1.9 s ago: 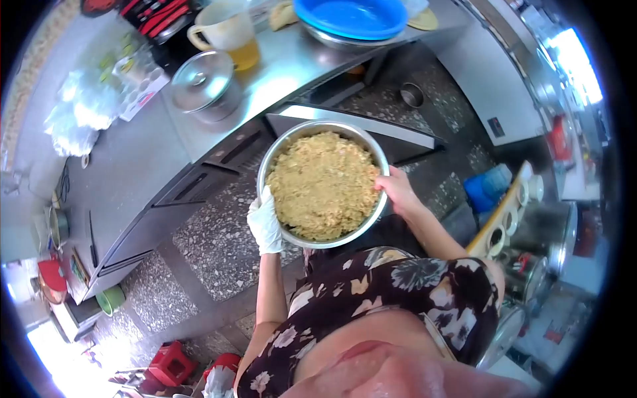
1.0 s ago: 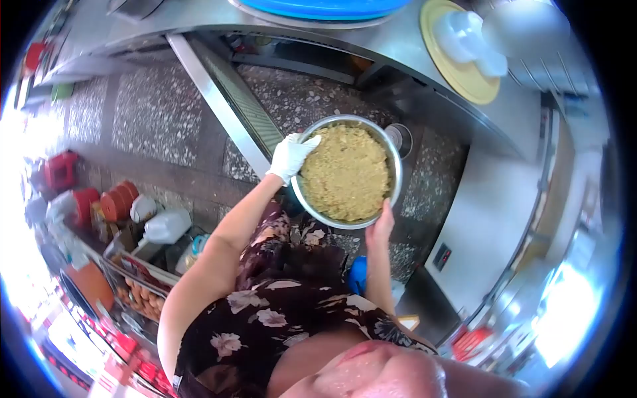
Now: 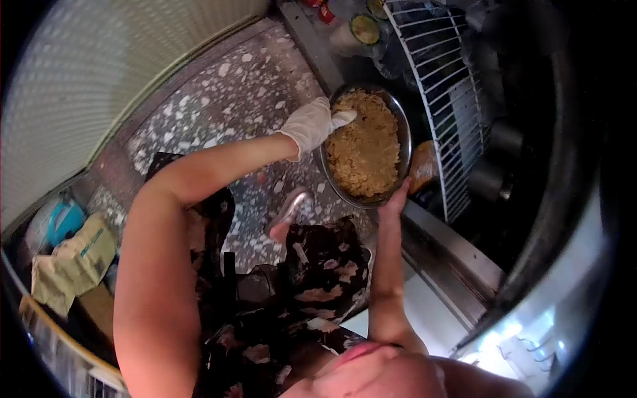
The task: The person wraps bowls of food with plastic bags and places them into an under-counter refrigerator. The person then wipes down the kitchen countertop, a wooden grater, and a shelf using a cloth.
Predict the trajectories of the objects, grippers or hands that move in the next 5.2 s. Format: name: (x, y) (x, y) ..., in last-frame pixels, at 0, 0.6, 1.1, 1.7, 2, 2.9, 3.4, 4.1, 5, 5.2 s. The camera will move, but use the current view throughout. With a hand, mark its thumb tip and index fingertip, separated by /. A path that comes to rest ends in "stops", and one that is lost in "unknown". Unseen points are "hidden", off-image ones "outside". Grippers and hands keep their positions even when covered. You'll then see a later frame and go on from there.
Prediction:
steel bowl of yellow filling: (364, 145) (375, 124) (353, 106) (355, 102) (353, 104) (376, 95) (380, 93) (379, 94) (383, 101) (382, 100)
left hand: (346, 118)/(322, 114) (389, 61)/(391, 51) (384, 50)/(386, 46) (377, 43)/(382, 41) (362, 54)/(361, 53) (374, 77)/(376, 75) (375, 92)/(376, 86) (371, 111)/(371, 98) (375, 114)/(372, 108) (378, 114)/(369, 109)
right hand: (409, 177)/(396, 171) (390, 163)/(380, 161) (400, 136)/(393, 135) (406, 99)/(416, 102) (404, 133)/(403, 132) (345, 99)/(360, 96) (350, 100)/(361, 91) (381, 114)/(380, 115) (398, 128)/(396, 127) (393, 130)/(390, 125)

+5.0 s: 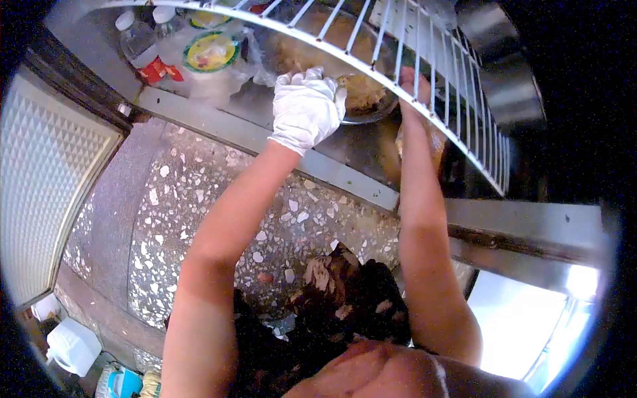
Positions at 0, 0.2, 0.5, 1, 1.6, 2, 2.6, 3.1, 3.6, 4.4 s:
steel bowl of yellow filling: (333, 63) (331, 62) (331, 60) (319, 65) (319, 65) (319, 65) (319, 65) hidden hidden hidden
left hand: (339, 93)/(328, 86) (344, 89)/(328, 90) (344, 85)/(328, 86) (345, 133)/(332, 79) unknown
right hand: (406, 71)/(403, 70) (398, 81)/(391, 76) (394, 68)/(380, 55) (360, 136)/(356, 131) outside (72, 221)/(63, 165) unknown

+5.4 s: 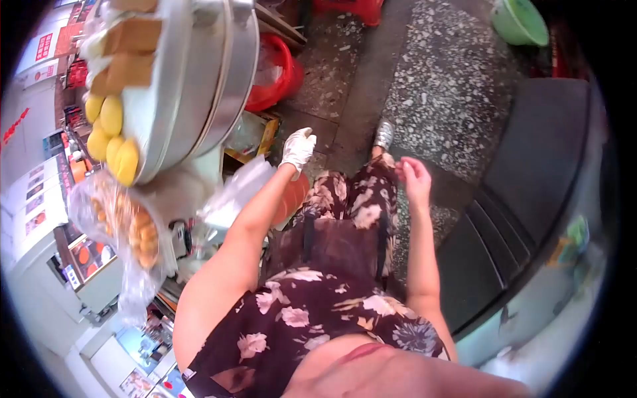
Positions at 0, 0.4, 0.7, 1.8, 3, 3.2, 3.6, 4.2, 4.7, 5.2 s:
small clear plastic bag: (267, 72) (267, 72) (257, 60) (362, 94) (278, 86) (275, 81) (268, 69) (259, 75) (259, 75) hidden
large white plastic bag: hidden hidden hidden hidden hidden hidden (260, 32) (347, 34) (471, 198) hidden
left hand: (314, 137)/(309, 128) (277, 68)/(263, 67) (256, 49)/(240, 48) (269, 61)/(264, 58) (266, 49)/(260, 43) (273, 54)/(270, 53) (259, 40)/(244, 32) (340, 34)/(335, 25) (485, 141)/(485, 138) unknown
right hand: (405, 162)/(401, 159) (369, 98)/(365, 99) (375, 115)/(372, 116) (361, 93)/(362, 93) (276, 89)/(276, 87) (274, 91)/(274, 88) (262, 76)/(268, 63) (358, 37)/(362, 36) (530, 124)/(524, 141) unknown

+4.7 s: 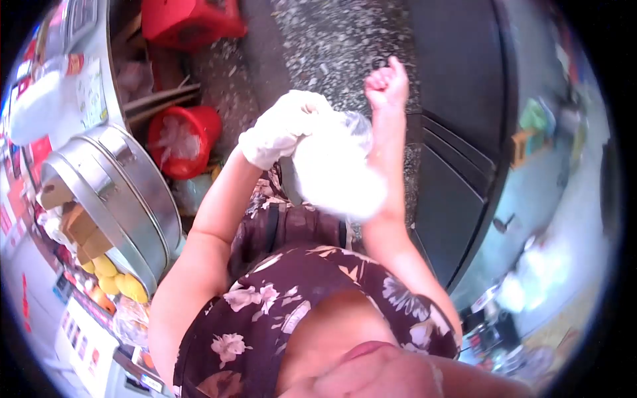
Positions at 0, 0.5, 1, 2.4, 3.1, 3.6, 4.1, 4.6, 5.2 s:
large white plastic bag: (336, 171) (548, 153) (561, 149) (569, 105) (541, 110) (536, 105) (503, 58) (518, 81) (526, 87)
left hand: (322, 129)/(330, 119) (552, 144)/(557, 116) (562, 72)/(558, 50) unknown
right hand: (393, 59)/(393, 77) (540, 161)/(556, 163) (570, 204)/(576, 188) (570, 170)/(572, 173) (553, 119)/(550, 112) (555, 168)/(551, 164) (534, 97)/(532, 94) (539, 152)/(542, 153) (540, 148)/(540, 147)

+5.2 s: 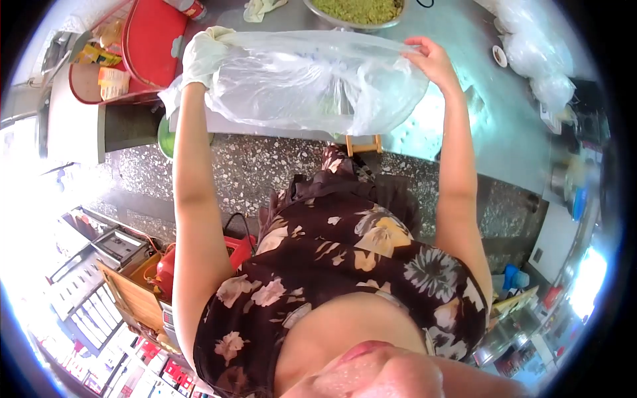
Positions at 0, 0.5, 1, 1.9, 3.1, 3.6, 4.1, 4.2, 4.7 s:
large white plastic bag: (311, 82) (282, 44) (253, 21) (331, 24) outside (449, 37) (467, 79) (507, 104) (560, 220)
steel bowl of green filling: (355, 10) (355, 10) (355, 10) outside outside (435, 26) (465, 82) (501, 104) (561, 218)
left hand: (225, 43)/(230, 33) (242, 3)/outside outside (321, 26)/(323, 23) outside outside (441, 60)/(440, 60) (474, 73)/(475, 74) (563, 190)/(554, 190)
right hand: (405, 55)/(405, 43) (359, 105)/(357, 97) (337, 83)/(336, 89) (363, 56)/(370, 52) (416, 17)/(412, 23) (459, 85)/(454, 86) (454, 146)/(461, 144) (477, 167)/(483, 165) (529, 251)/(528, 251)

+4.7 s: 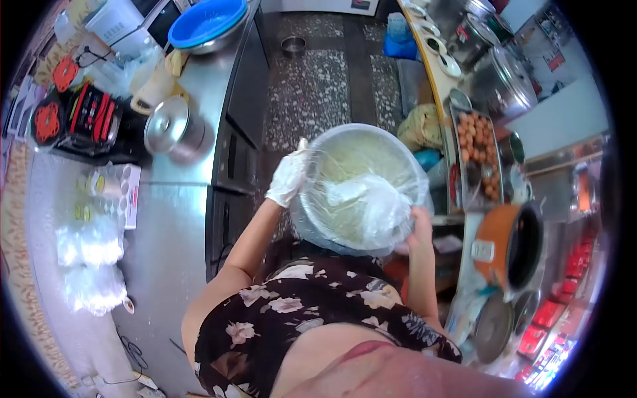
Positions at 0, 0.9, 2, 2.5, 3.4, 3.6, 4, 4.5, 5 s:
steel refrigerator door: (251, 85) (251, 85) (316, 76) (330, 101) (305, 90) (306, 90) (296, 75) (282, 33) (293, 46)
large white plastic bag: (366, 197) (311, 7) (326, 28) (304, 47) (242, 78) (242, 77) (260, 53) hidden hidden
steel bowl of green filling: (360, 187) (309, 4) (323, 29) (304, 50) (240, 79) (240, 77) (260, 53) hidden hidden
left hand: (308, 147)/(312, 158) (274, 21)/(266, 27) (337, 50)/(338, 54) (370, 85)/(368, 91) (341, 64)/(335, 66) (345, 65)/(337, 70) (327, 51)/(327, 56) (306, 16)/(305, 24) (385, 70)/(399, 81)
right hand: (408, 212)/(408, 196) (337, 16)/(333, 16) (329, 22)/(323, 26) (300, 35)/(294, 41) (219, 64)/(218, 72) (219, 64)/(217, 72) (284, 42)/(282, 44) (281, 4)/(280, 7) (279, 32)/(282, 31)

